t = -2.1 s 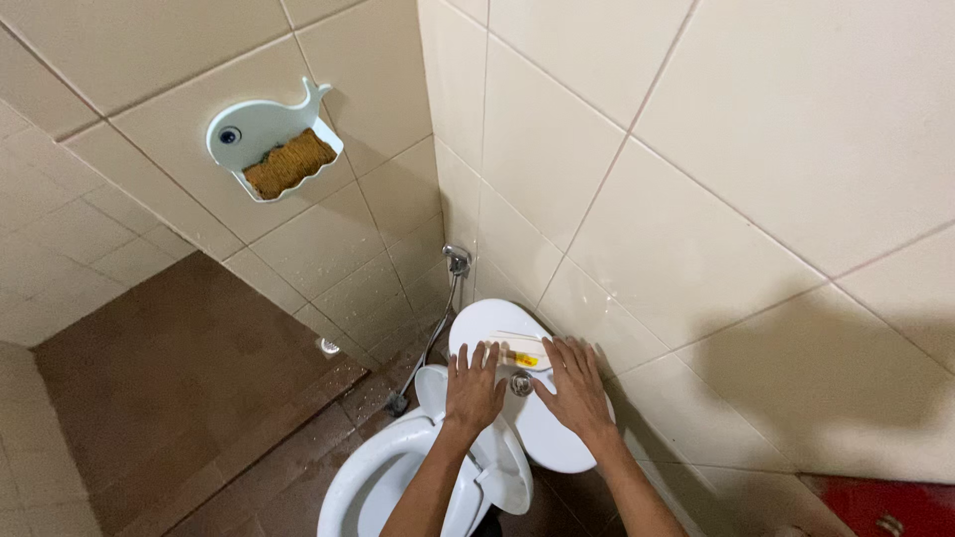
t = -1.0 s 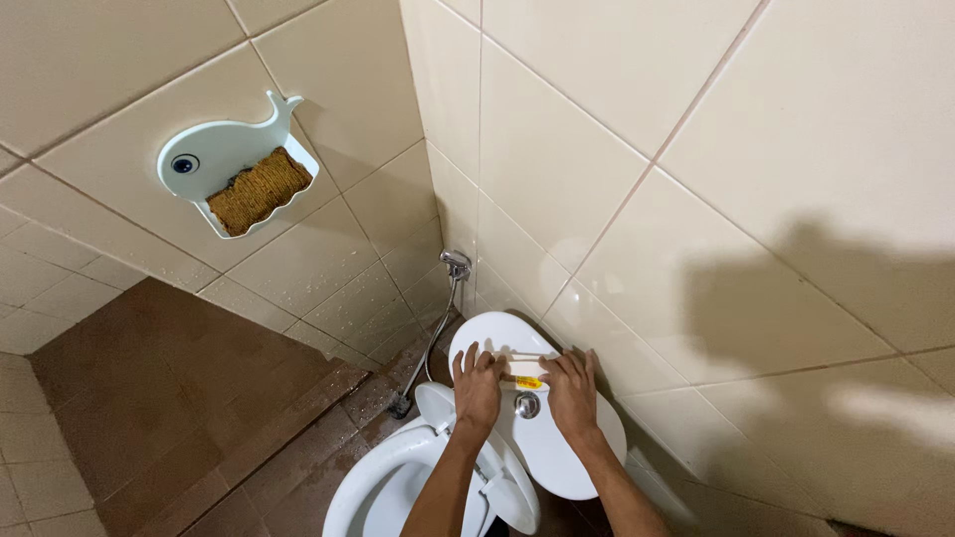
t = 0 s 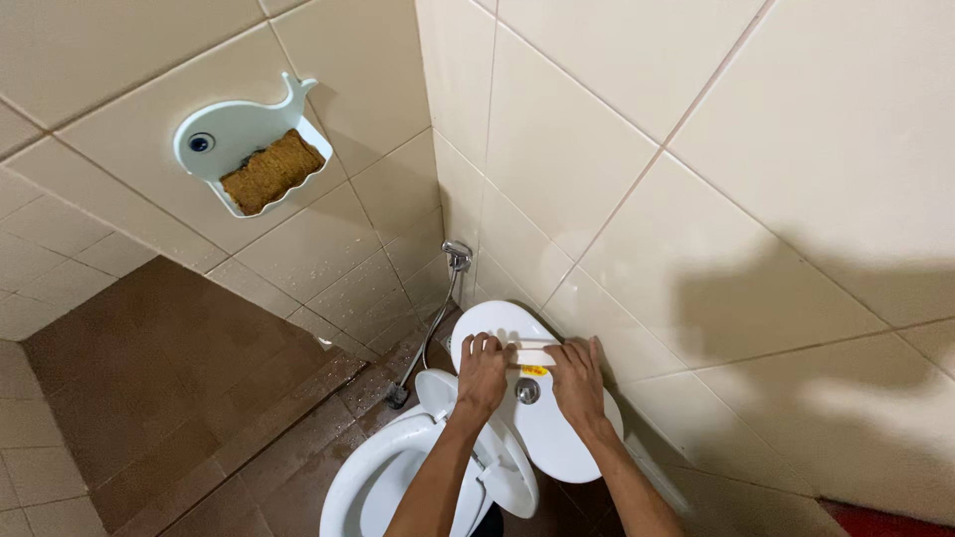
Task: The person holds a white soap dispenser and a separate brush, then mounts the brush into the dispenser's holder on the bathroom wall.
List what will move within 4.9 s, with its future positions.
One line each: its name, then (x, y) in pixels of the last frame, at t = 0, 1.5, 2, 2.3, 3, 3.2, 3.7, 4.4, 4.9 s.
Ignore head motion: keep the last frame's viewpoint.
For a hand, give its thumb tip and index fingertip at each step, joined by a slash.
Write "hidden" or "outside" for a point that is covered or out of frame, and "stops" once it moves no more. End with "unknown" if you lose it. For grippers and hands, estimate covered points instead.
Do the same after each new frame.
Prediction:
white scrub brush with handle: (531, 357) (343, 440) (298, 428) (302, 428) (325, 446) (336, 437) (294, 434) (196, 439) (30, 403)
left hand: (496, 366)/(510, 347) (301, 459)/(313, 429) (262, 450)/(265, 425) (274, 452)/(269, 424) (280, 477)/(268, 432) (182, 499)/(196, 437) (140, 527)/(194, 452) (112, 458)/(132, 412) outside
right hand: (554, 369)/(549, 350) (375, 480)/(413, 423) (396, 462)/(366, 428) (388, 456)/(369, 427) (384, 426)/(395, 385) (390, 426)/(400, 386) (359, 424)/(368, 387) (258, 426)/(266, 386) (90, 384)/(100, 344)

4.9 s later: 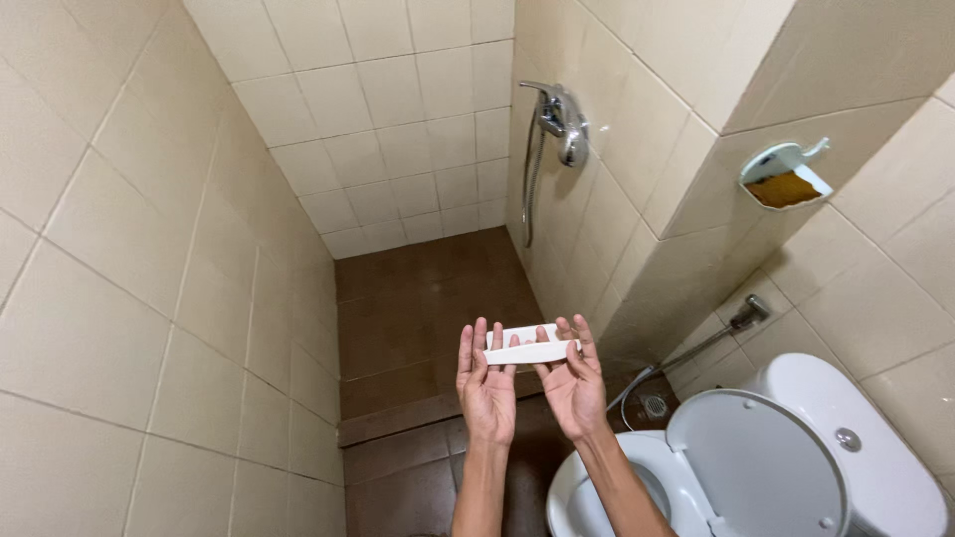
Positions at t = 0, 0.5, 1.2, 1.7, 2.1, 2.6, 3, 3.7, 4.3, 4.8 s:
white scrub brush with handle: (530, 348) (459, 285) (491, 191) (520, 153) (528, 137) (549, 139) (585, 129) (609, 129) (587, 89) (581, 78)
left hand: (474, 350)/(471, 324) (408, 292)/(407, 271) (452, 192)/(450, 182) (486, 143)/(493, 137) (499, 118)/(512, 111) (525, 121)/(539, 119) (563, 116)/(576, 109) (589, 134)/(602, 122) (566, 94)/(579, 86) (564, 81)/(573, 75)
right hand: (575, 342)/(574, 316) (500, 277)/(500, 255) (535, 184)/(528, 168) (559, 152)/(561, 140) (552, 148)/(568, 139) (569, 154)/(589, 147) (603, 141)/(619, 132) (626, 144)/(642, 138) (575, 106)/(591, 104) (566, 100)/(580, 81)

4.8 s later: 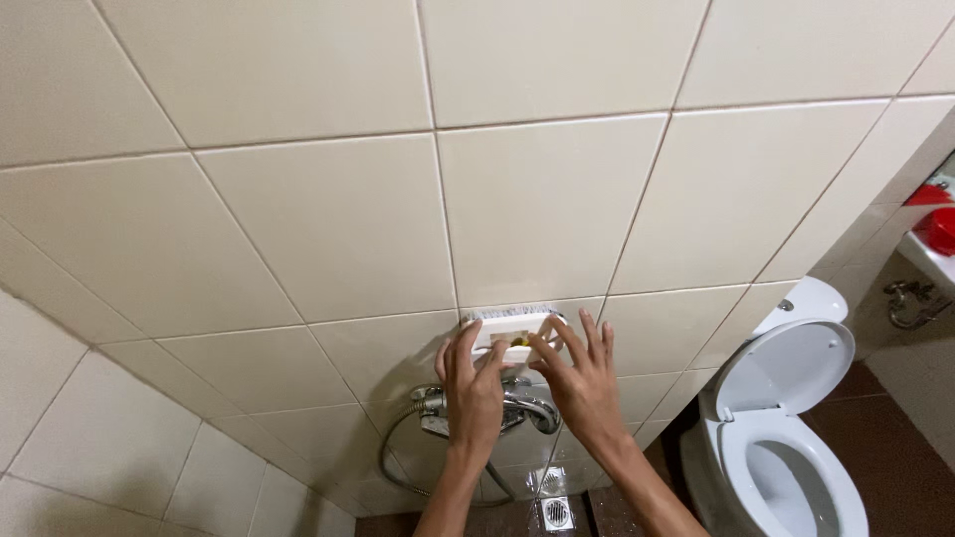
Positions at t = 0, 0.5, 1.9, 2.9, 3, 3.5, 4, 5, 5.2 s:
white scrub brush with handle: (515, 334) (508, 329) (748, 310) (486, 335) (467, 341) (457, 357) (497, 343) (704, 325) (731, 324)
left hand: (495, 360)/(503, 344) (480, 364)/(486, 344) (724, 342)/(738, 319) (461, 367)/(462, 351) (438, 375)/(444, 356) (427, 393)/(448, 366) (467, 381)/(484, 360) (684, 356)/(694, 342) (700, 355)/(721, 340)
right hand: (537, 369)/(532, 338) (534, 360)/(529, 343) (781, 343)/(781, 320) (509, 365)/(502, 348) (493, 371)/(483, 355) (481, 383)/(469, 367) (525, 374)/(514, 358) (740, 360)/(733, 338) (769, 360)/(759, 333)

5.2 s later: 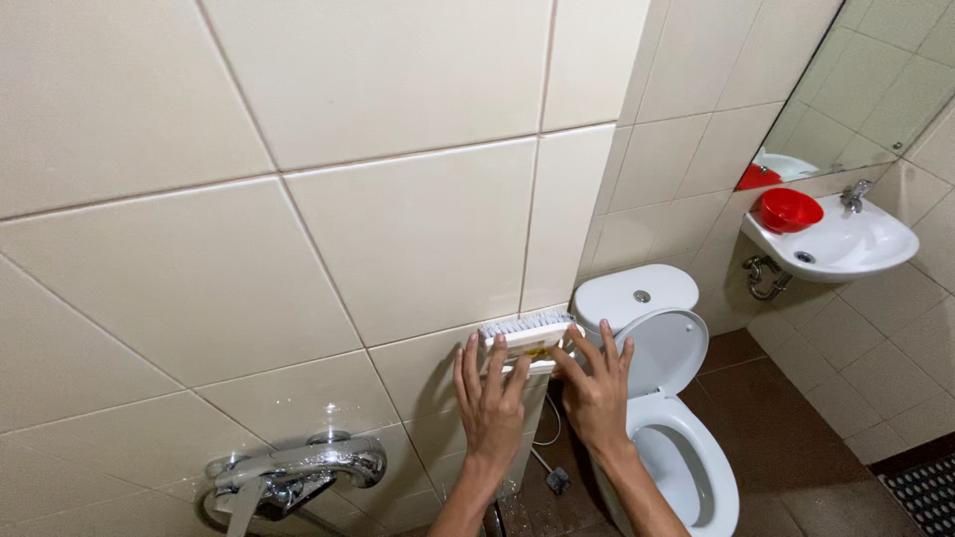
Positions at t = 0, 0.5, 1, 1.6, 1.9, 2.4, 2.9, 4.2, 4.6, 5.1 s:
white scrub brush with handle: (531, 342) (497, 352) (367, 380) (292, 408) (298, 405) (376, 391) (485, 369) (275, 421) (341, 412) (518, 364)
left hand: (508, 375)/(522, 359) (483, 397)/(499, 372) (350, 426)/(358, 398) (272, 452)/(284, 431) (277, 455)/(289, 428) (359, 435)/(372, 412) (468, 409)/(482, 387) (253, 471)/(262, 445) (327, 453)/(335, 436) (502, 400)/(512, 385)
right hand: (566, 373)/(551, 350) (535, 380)/(517, 363) (394, 409)/(373, 400) (322, 434)/(300, 426) (334, 433)/(309, 422) (403, 420)/(390, 409) (520, 396)/(505, 383) (311, 447)/(284, 441) (383, 437)/(354, 430) (561, 398)/(537, 379)

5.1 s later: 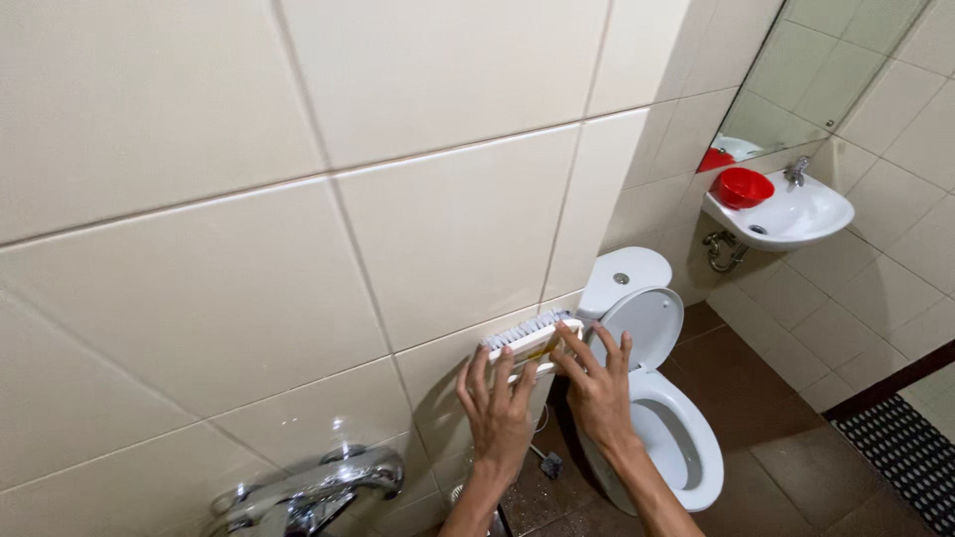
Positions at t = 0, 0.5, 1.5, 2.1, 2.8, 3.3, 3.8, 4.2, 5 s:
white scrub brush with handle: (533, 345) (547, 356) (296, 440) (384, 420) (534, 358) (524, 367) (398, 403) (315, 435) (436, 397)
left hand: (521, 381)/(531, 365) (537, 393)/(552, 370) (270, 492)/(280, 463) (374, 485)/(377, 446) (518, 400)/(533, 371) (509, 411)/(521, 379) (380, 442)/(388, 421) (295, 481)/(303, 456) (418, 442)/(432, 415)
right hand: (577, 372)/(553, 357) (583, 384)/(571, 364) (325, 472)/(315, 459) (432, 442)/(404, 437) (572, 384)/(558, 367) (552, 391)/(544, 378) (425, 428)/(414, 419) (347, 461)/(333, 450) (462, 419)/(454, 410)

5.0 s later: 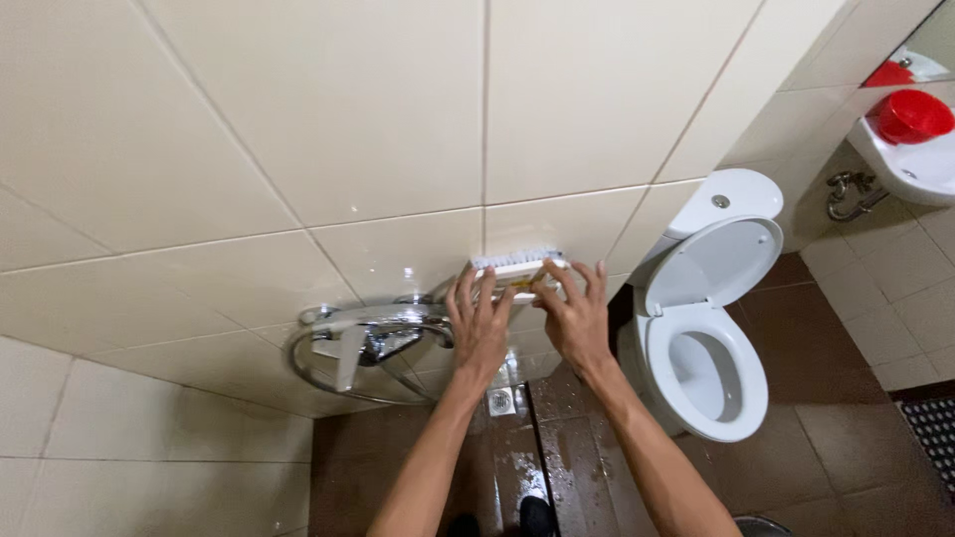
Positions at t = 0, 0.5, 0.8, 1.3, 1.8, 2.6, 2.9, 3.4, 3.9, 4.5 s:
white scrub brush with handle: (518, 277) (656, 265) (618, 279) (493, 295) (441, 290) (599, 290) (641, 285) (578, 296) (490, 303) (416, 279)
left hand: (493, 314)/(510, 294) (629, 301)/(648, 279) (591, 317)/(608, 291) (465, 330)/(479, 308) (421, 328)/(428, 306) (575, 323)/(589, 303) (611, 323)/(629, 299) (547, 334)/(557, 316) (458, 339)/(465, 316) (384, 312)/(388, 293)
right hand: (540, 301)/(534, 291) (687, 294)/(682, 276) (646, 308)/(641, 289) (515, 323)/(508, 308) (469, 314)/(457, 305) (632, 316)/(619, 298) (668, 308)/(662, 295) (604, 318)/(598, 305) (513, 324)/(505, 314) (442, 301)/(432, 296)

